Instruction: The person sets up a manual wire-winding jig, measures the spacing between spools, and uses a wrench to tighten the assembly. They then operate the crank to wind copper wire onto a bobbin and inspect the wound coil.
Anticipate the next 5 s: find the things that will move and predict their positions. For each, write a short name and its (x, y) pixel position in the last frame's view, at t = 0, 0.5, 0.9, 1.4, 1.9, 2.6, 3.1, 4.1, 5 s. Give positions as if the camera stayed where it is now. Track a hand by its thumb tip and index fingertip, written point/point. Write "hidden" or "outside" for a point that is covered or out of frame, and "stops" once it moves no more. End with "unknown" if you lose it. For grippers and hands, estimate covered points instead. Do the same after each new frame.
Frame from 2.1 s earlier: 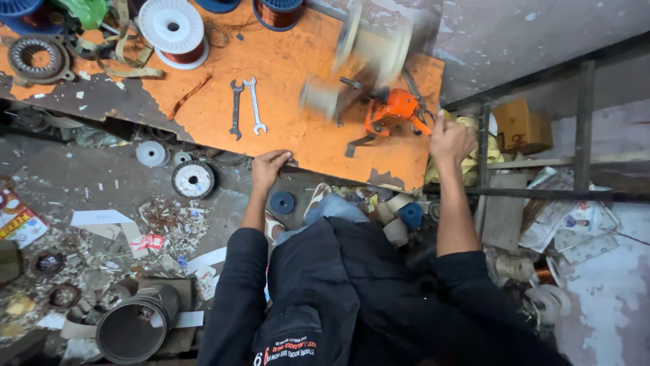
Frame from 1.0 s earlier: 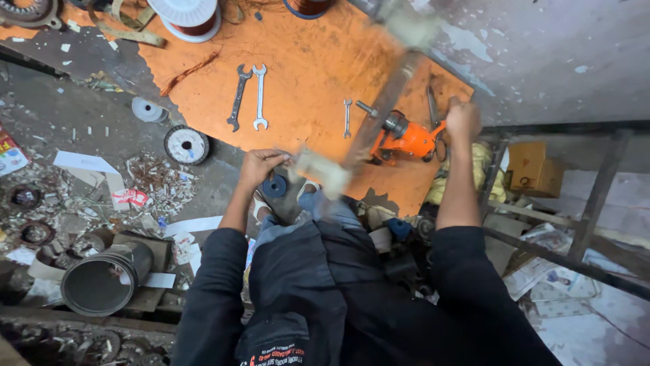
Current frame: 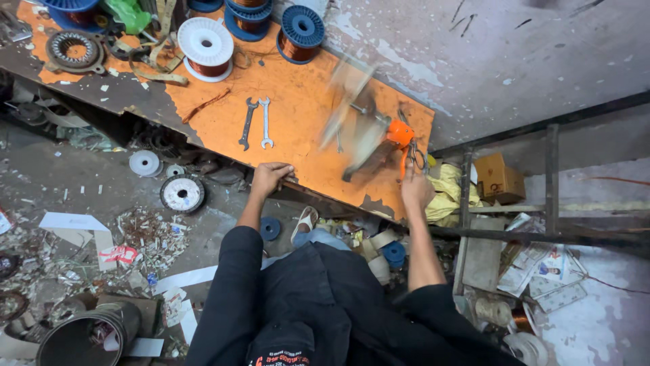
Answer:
orange crank handle: (404, 163) (419, 149) (429, 135) (417, 147) (405, 160) (433, 136) (433, 140) (433, 150) (397, 146)
winding arm with two cream bobbins and copper coil: (355, 117) (368, 103) (366, 114) (373, 114) (364, 108) (357, 123) (361, 126) (374, 111) (366, 96)
right hand: (411, 163)/(409, 179) (446, 127)/(442, 147) (448, 103)/(448, 121) (409, 128)/(414, 136) (412, 159)/(411, 171) (461, 106)/(457, 122) (418, 119)/(418, 128) (460, 128)/(456, 144) (399, 137)/(403, 145)

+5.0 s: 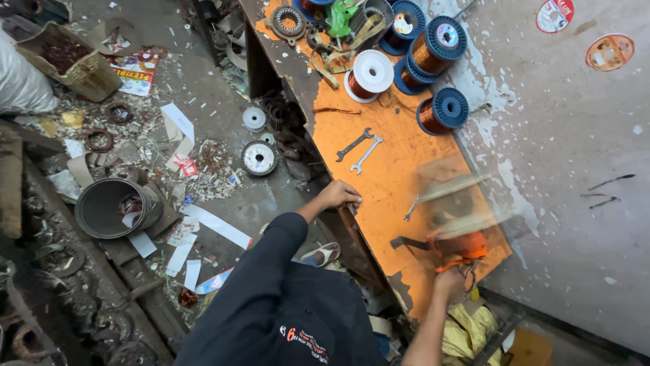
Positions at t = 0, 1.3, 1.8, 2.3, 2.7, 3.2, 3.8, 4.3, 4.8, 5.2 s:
orange crank handle: (449, 265) hidden (457, 273) (492, 276) (475, 281) (455, 286) (489, 300) (476, 299) (462, 299) (492, 290)
winding arm with two cream bobbins and copper coil: (455, 205) (451, 231) (438, 203) (450, 206) (439, 212) (448, 213) (434, 234) (451, 225) (453, 224) (456, 219)
left hand: (359, 199)/(359, 199) (356, 213)/(356, 215) (358, 199)/(357, 201) (353, 205)/(353, 205) (357, 204)/(357, 205) (363, 207)/(362, 207) (356, 216)/(356, 216) (359, 213)/(359, 214) (359, 213)/(360, 214) (351, 213)/(351, 213)
right hand: (457, 259)/(455, 269) (469, 262)/(461, 276) (469, 276)/(464, 292) (537, 272)/(525, 283) (485, 243)/(482, 249) (461, 284)/(453, 293) (531, 294)/(516, 307) (460, 267)/(461, 272) (475, 308)/(462, 324) (535, 281)/(522, 296)

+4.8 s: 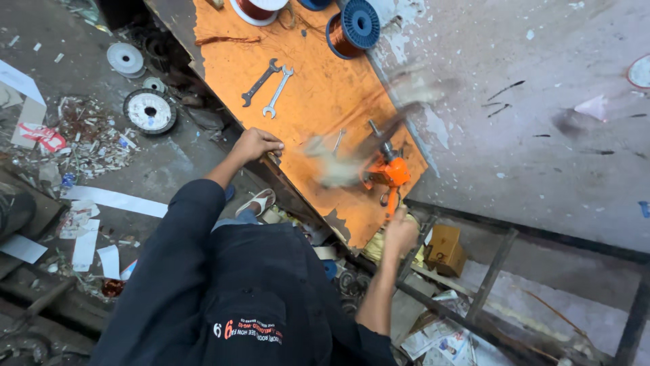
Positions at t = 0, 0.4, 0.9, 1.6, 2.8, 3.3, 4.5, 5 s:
orange crank handle: (392, 201) (415, 186) (410, 187) (402, 190) (390, 188) (414, 169) hidden hidden
winding arm with two cream bobbins and copper coil: (374, 134) (376, 129) (366, 118) (374, 120) (365, 120) (361, 123) hidden (387, 135)
left hand: (280, 146)/(281, 146) (271, 147)/(271, 147) (266, 143)/(267, 143) (267, 146)/(266, 145) (272, 138)/(271, 137) (266, 140)/(266, 139) (264, 140)/(263, 139) (281, 150)/(280, 151)
right hand: (404, 205)/(396, 222) (448, 168)/(439, 184) (394, 164)/(383, 166) (431, 186)/(424, 197) (402, 189)/(398, 208) (444, 145)/(435, 163) unknown

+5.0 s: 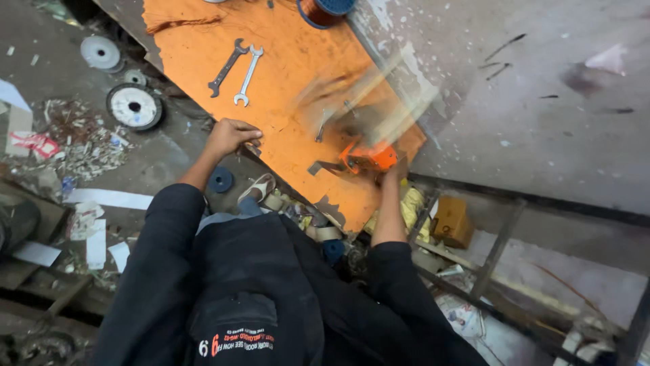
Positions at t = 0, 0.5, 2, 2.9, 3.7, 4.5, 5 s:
orange crank handle: hidden (372, 169) (375, 173) hidden (397, 170) (394, 177) (392, 181)
winding arm with two cream bobbins and copper coil: (374, 108) (367, 77) (361, 86) (362, 110) (356, 100) (362, 99) (347, 120)
left hand: (260, 136)/(259, 137) (249, 123)/(250, 122) (249, 123)/(250, 123) (257, 136)/(257, 137) (251, 133)/(252, 133) (258, 132)/(259, 132) (263, 134)/(263, 134)
right hand: (385, 152)/(386, 160) (372, 168)/(376, 179) (383, 170)/(377, 188) (386, 149)/(384, 155) (424, 164)/(420, 179) (374, 149)/(375, 148) (409, 182)/(402, 195)

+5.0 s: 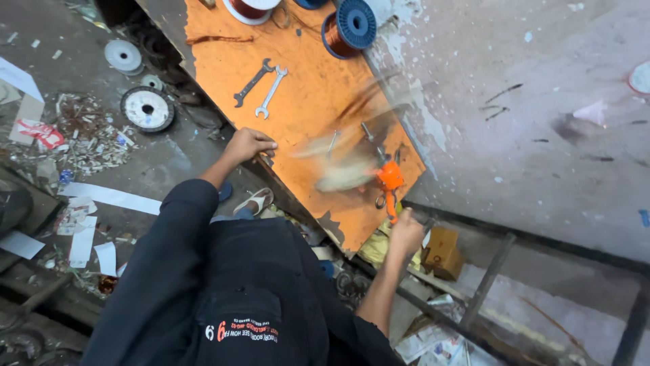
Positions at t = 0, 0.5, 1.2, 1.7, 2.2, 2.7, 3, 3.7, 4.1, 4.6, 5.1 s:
orange crank handle: (391, 205) (408, 183) (379, 201) (410, 195) (399, 201) (387, 208) (411, 200) (372, 196) (392, 207) (403, 182) (366, 196)
winding arm with two cream bobbins and copper coil: (353, 142) (347, 145) (366, 138) (362, 146) (379, 127) (372, 135) (371, 146) (351, 141) (378, 134) (349, 154) (354, 131)
right hand: (408, 207)/(399, 220) (428, 168)/(423, 178) (383, 202)/(376, 212) (443, 184)/(432, 195) (390, 175)/(384, 183) (398, 212)/(389, 225) (441, 188)/(433, 203) (372, 189)/(369, 192) (410, 208)/(402, 220) (420, 165)/(418, 178) (370, 192)/(368, 203)

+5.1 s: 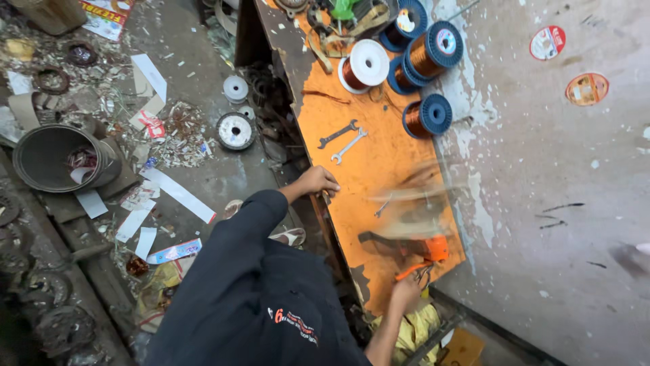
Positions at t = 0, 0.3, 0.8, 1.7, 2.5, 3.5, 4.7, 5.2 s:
orange crank handle: (410, 270) (436, 277) (440, 277) (448, 277) (420, 278) hidden (456, 285) hidden
winding arm with two cream bobbins and copper coil: (416, 207) (429, 200) (436, 201) (439, 205) (417, 226) (427, 220) (401, 233) (441, 223)
left hand: (338, 188)/(336, 189) (339, 188)/(337, 189) (340, 186)/(339, 187) (341, 188)/(339, 188) (348, 198)/(346, 199) stops
right hand: (416, 268)/(409, 278) (461, 282)/(455, 298) (466, 249)/(459, 259) (480, 278)/(471, 289) (416, 269)/(418, 272) (469, 261)/(461, 267) (487, 278)/(476, 288) (421, 266)/(413, 269)

